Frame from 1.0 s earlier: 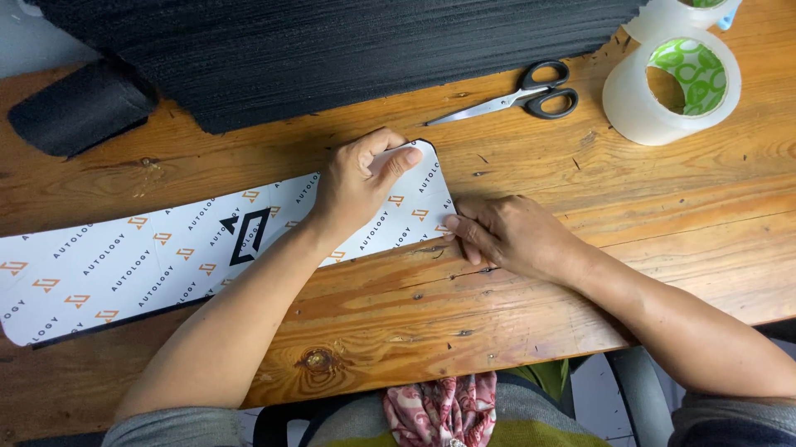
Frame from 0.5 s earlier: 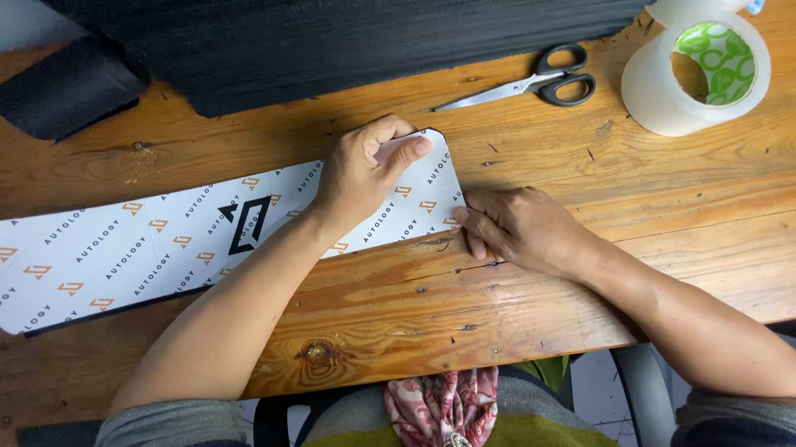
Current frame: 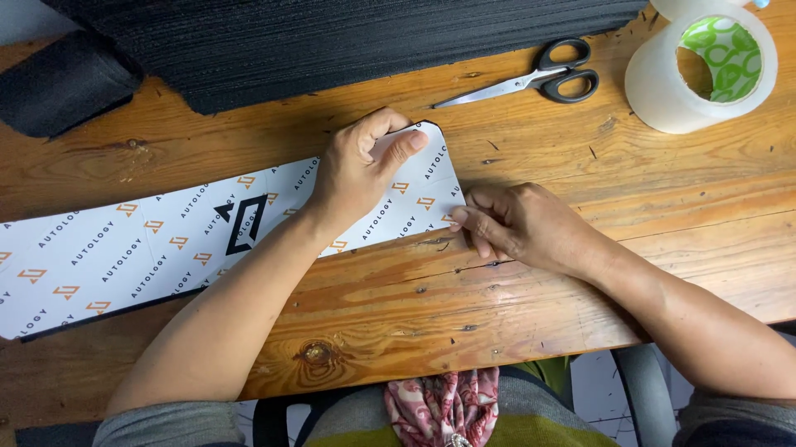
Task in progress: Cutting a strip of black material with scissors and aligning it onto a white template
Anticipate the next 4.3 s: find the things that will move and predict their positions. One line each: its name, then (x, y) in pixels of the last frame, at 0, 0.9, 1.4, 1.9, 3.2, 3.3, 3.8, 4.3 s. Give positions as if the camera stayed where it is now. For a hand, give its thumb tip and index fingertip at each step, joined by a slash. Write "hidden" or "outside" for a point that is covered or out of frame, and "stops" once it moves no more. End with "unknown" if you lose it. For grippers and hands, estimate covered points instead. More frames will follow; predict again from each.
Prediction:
left hand: (422, 132)/(412, 144) (421, 133)/(406, 143) (428, 140)/(416, 154) (435, 146)/(423, 159) (438, 151)/(425, 161) stops
right hand: (452, 216)/(473, 241) (453, 220)/(470, 238) (455, 212)/(473, 235) (458, 216)/(481, 235) (455, 209)/(474, 225) (455, 209)/(473, 225) (457, 204)/(472, 220) (457, 201)/(467, 209)

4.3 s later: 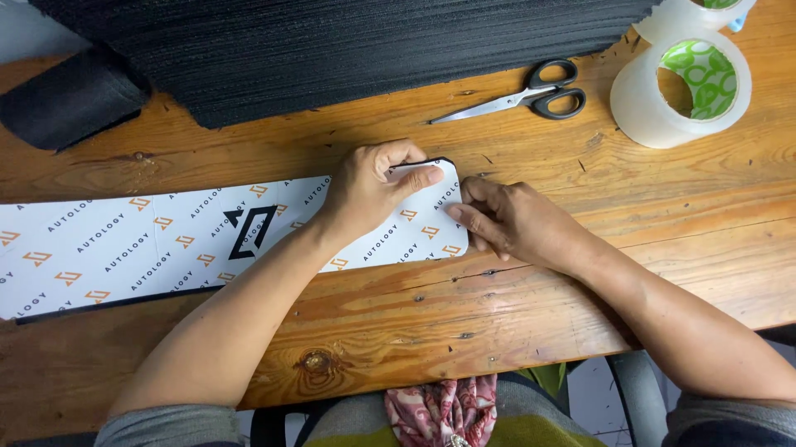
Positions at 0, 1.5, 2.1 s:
right hand: (454, 212)/(463, 221) (462, 182)/(462, 198) (459, 180)/(463, 195)

